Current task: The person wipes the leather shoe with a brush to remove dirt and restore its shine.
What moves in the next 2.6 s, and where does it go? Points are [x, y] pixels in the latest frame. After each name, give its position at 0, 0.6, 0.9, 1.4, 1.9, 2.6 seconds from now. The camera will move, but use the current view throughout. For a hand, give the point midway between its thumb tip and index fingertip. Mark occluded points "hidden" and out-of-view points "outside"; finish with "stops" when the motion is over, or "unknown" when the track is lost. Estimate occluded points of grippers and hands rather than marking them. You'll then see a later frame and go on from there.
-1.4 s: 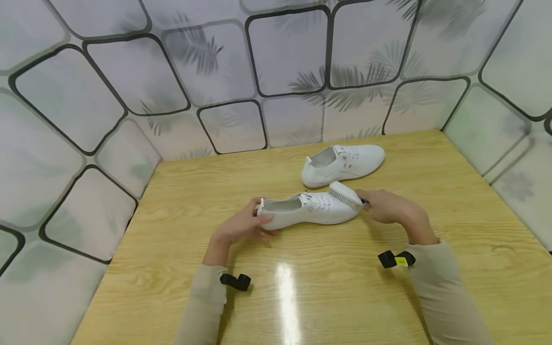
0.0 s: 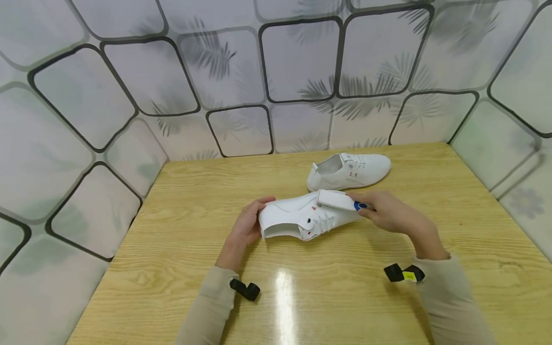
right hand: [353, 201] [349, 200] [346, 200] stops

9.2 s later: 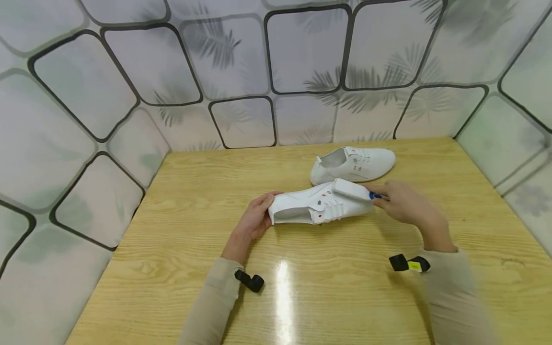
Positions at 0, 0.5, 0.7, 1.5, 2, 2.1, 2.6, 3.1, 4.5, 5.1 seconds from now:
white leather shoe: [317, 203] [314, 208] [313, 209] stops
white brush with blue handle: [364, 195] [374, 207] [353, 202] [372, 207] [375, 214] [379, 209] [368, 206] [369, 216] [374, 215] [377, 220]
left hand: [278, 194] [276, 197] [275, 200] [281, 208] [278, 213] stops
right hand: [366, 193] [374, 205] [359, 203] [375, 208] [377, 211] [379, 210] [372, 208] [371, 215] [376, 223] [379, 218]

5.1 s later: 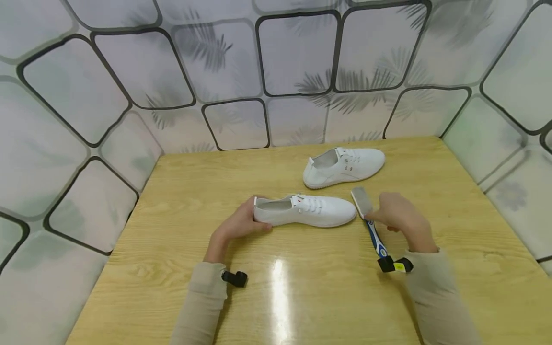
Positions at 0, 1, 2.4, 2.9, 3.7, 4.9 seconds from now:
white leather shoe: [304, 211] [289, 211] [205, 191] [198, 177] [201, 173] [199, 183]
left hand: [271, 213] [255, 219] [191, 222] [189, 205] [196, 185] [298, 179]
right hand: [370, 217] [333, 208] [208, 201] [196, 207] [269, 202] [362, 202]

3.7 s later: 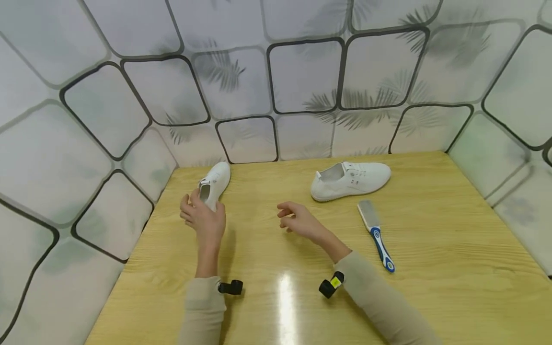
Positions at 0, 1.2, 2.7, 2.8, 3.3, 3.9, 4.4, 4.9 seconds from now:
white leather shoe: [350, 181] [350, 181] [310, 206] [309, 205] [308, 203] [308, 204] [314, 202] [315, 202]
white brush with blue handle: [373, 228] [373, 228] [375, 229] [375, 229] [377, 220] [331, 193] [301, 209] [305, 211]
left hand: [210, 196] [306, 190] [279, 215] [277, 214] [279, 212] [284, 211] [285, 212] [288, 215]
right hand: [278, 212] [368, 213] [381, 236] [381, 239] [377, 230] [333, 191] [301, 215] [306, 216]

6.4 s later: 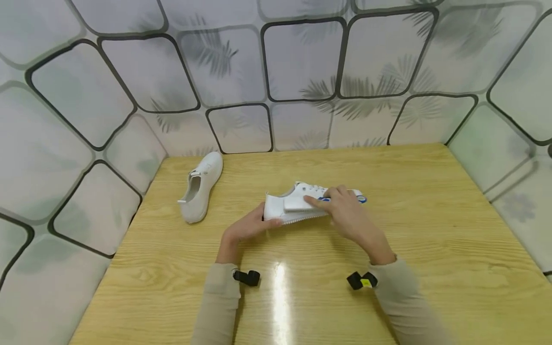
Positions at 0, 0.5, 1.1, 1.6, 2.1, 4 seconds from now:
white brush with blue handle: [311, 203] [320, 201] [307, 204] [315, 208] [320, 208] [328, 202]
right hand: [317, 204] [320, 202] [314, 204] [319, 206] [320, 209] [327, 206]

